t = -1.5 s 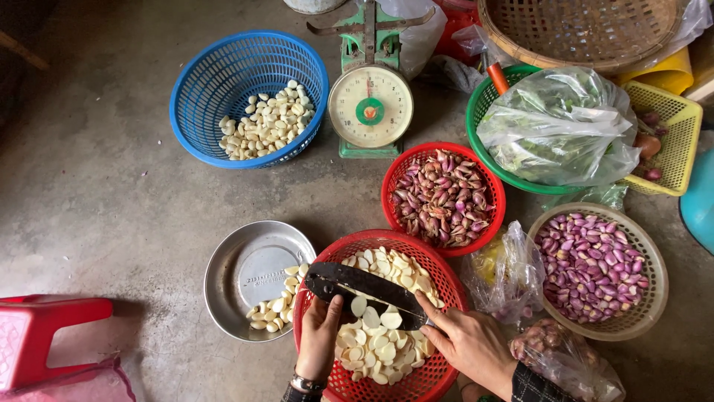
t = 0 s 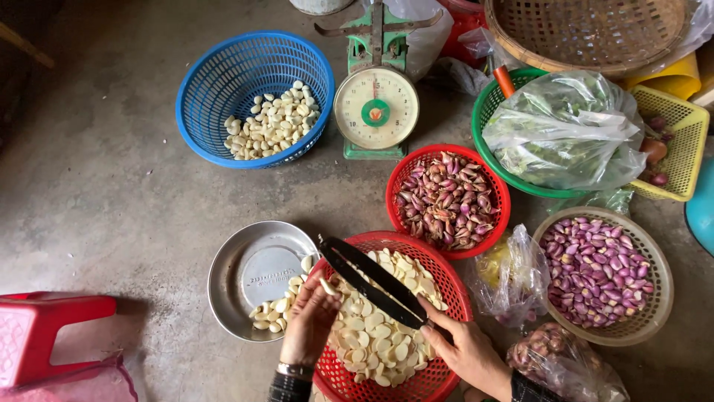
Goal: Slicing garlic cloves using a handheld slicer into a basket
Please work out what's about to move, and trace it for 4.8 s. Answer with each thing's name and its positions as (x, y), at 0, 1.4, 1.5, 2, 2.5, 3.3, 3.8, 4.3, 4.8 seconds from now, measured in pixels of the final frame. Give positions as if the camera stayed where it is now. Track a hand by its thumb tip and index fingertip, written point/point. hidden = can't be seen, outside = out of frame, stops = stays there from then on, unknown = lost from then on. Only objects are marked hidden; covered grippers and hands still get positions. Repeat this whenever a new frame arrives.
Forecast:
black handheld slicer: (374, 284) (370, 294) (369, 294) (371, 297) (380, 283) (353, 298) (365, 282) (368, 290) (368, 298)
left hand: (323, 292)/(325, 271) (349, 299)/(355, 284) (350, 300)/(356, 285) (347, 299)/(349, 290) (318, 285)/(322, 275) (337, 300)/(336, 289) (358, 311)/(358, 310) (341, 294)/(357, 289) (345, 297)/(349, 288)
right hand: (425, 329)/(418, 296) (425, 331)/(420, 292) (426, 331)/(421, 293) (428, 332)/(420, 295) (443, 324)/(442, 292) (412, 334)/(403, 296) (420, 326)/(413, 289) (427, 328)/(419, 293) (426, 332)/(418, 295)

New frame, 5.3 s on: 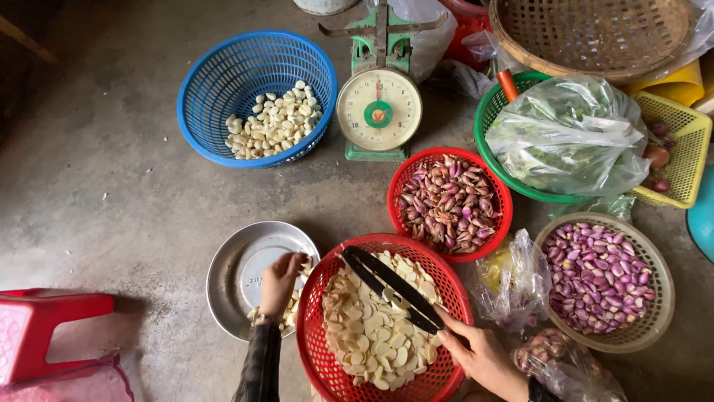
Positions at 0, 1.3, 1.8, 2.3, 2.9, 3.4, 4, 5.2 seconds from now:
black handheld slicer: (394, 290) (366, 290) (368, 295) (371, 298) (370, 300) (383, 303) (363, 284) (364, 296)
left hand: (303, 260)/(307, 262) (361, 318)/(358, 312) (356, 305)/(353, 305) (350, 301)/(355, 285) (348, 300)/(352, 288) (296, 289)/(299, 279) (289, 302)/(290, 301) (305, 306)/(304, 293)
right hand: (441, 338)/(435, 313) (421, 331)/(412, 296) (425, 336)/(417, 300) (428, 335)/(421, 300) (429, 336)/(422, 300) (450, 330)/(433, 305) (419, 330)/(421, 305) (416, 339)/(410, 301)

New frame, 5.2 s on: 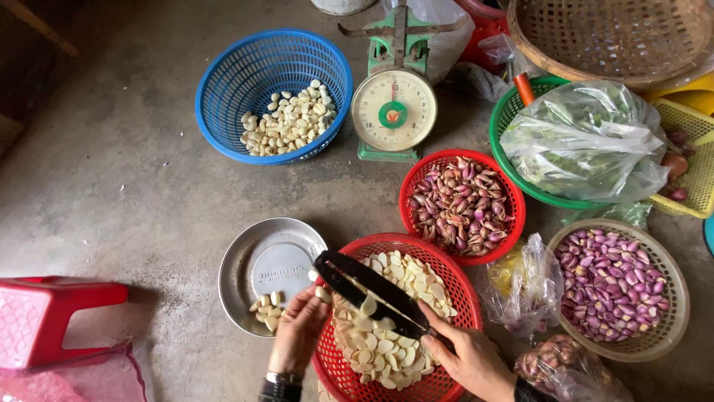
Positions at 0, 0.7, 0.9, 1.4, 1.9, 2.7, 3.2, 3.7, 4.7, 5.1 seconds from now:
black handheld slicer: (374, 295) (375, 287) (370, 303) (375, 296) (375, 301) (382, 292) (355, 308) (370, 292) (370, 312) (370, 312)
peeled garlic clove: (322, 294) (373, 315) hidden hidden hidden hidden hidden hidden hidden hidden
left hand: (314, 303)/(314, 291) (362, 316)/(363, 307) (352, 303)/(351, 296) (353, 303)/(360, 289) (352, 300)/(356, 282) (262, 300)/(262, 296) (331, 309)/(332, 290) (360, 317)/(359, 309) (348, 307)/(350, 296) (340, 304)/(339, 298)
right hand: (425, 339)/(420, 301) (429, 335)/(425, 295) (428, 344)/(421, 304) (432, 338)/(426, 298) (432, 340)/(427, 302) (441, 336)/(440, 299) (416, 345)/(407, 308) (426, 335)/(420, 299) (430, 347)/(416, 317) (428, 350)/(418, 311)

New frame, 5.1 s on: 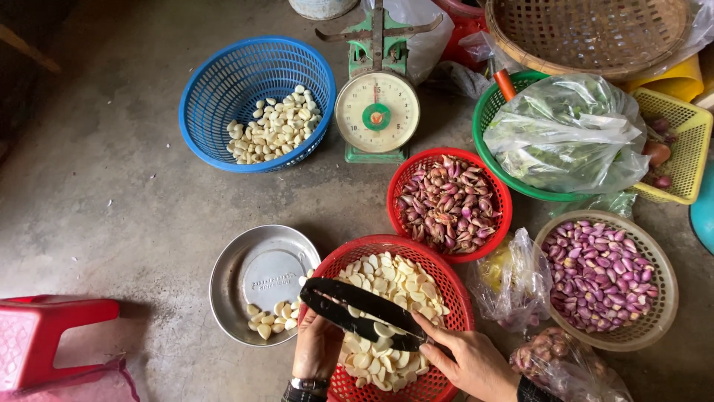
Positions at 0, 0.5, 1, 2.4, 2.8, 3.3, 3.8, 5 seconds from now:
black handheld slicer: (364, 314) (370, 296) (370, 303) (367, 307) (367, 295) (381, 285) (378, 287) (367, 301)
peeled garlic clove: hidden (360, 320) hidden hidden (377, 306) hidden hidden hidden
left hand: (334, 307)/(332, 301) (347, 321)/(349, 315) (323, 296)/(339, 282) (333, 300)/(347, 304) (383, 315)/(382, 311) (274, 292)/(277, 285) (266, 297)/(263, 288) (335, 303)/(343, 281)
right hand: (422, 349)/(411, 311) (426, 338)/(416, 304) (428, 340)/(419, 303) (429, 339)/(423, 303) (431, 336)/(424, 305) (441, 334)/(441, 306) (429, 338)/(429, 298) (423, 339)/(417, 300)

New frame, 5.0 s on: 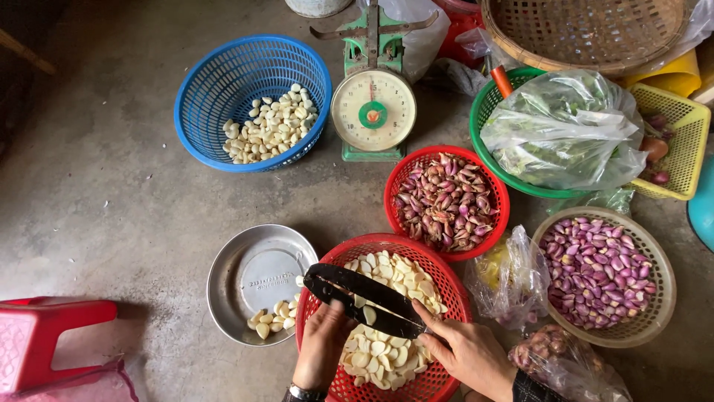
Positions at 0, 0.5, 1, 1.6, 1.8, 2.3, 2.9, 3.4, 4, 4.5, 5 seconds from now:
black handheld slicer: (366, 300) (366, 309) (365, 310) (362, 306) (369, 303) (374, 287) (349, 314) (354, 314) (360, 298) (365, 295) (364, 303)
left hand: (334, 303)/(341, 281) (330, 298)/(338, 289) (339, 307)/(344, 295) (367, 318)/(376, 321) (341, 319)/(345, 309) (269, 302)/(266, 295) (350, 325)/(344, 315) (341, 315)/(337, 307) (354, 321)/(352, 317) (357, 326)/(357, 319) (333, 304)/(343, 301)
right hand: (422, 338)/(416, 299) (421, 343)/(413, 305) (421, 343)/(412, 304) (427, 336)/(421, 302) (435, 332)/(431, 302) (433, 334)/(430, 296) (409, 348)/(400, 310) (415, 348)/(404, 311) (417, 338)/(409, 301) (420, 336)/(412, 299) (425, 337)/(418, 299)

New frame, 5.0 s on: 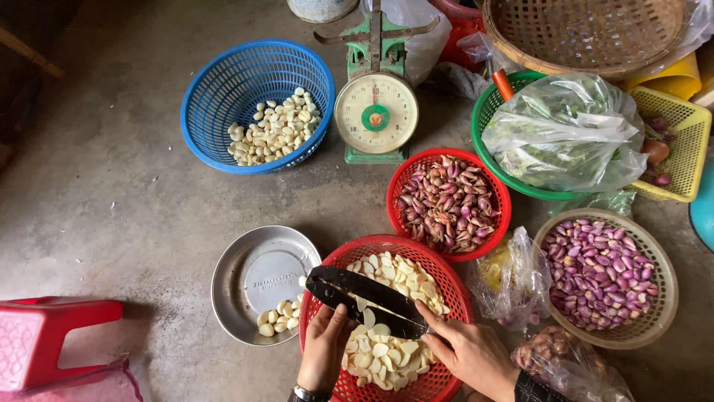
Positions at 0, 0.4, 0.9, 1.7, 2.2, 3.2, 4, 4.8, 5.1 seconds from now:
black handheld slicer: (367, 303) (366, 307) (368, 304) (373, 291) (358, 300) (366, 294) (368, 293) (374, 284) (365, 295)
left hand: (336, 303)/(346, 301) (340, 303)/(347, 292) (373, 327)/(378, 324) (295, 285)/(292, 273) (347, 305)/(342, 295) (345, 299)/(350, 286) (345, 297)/(350, 306) (285, 305)/(281, 305) (285, 305)/(283, 300)

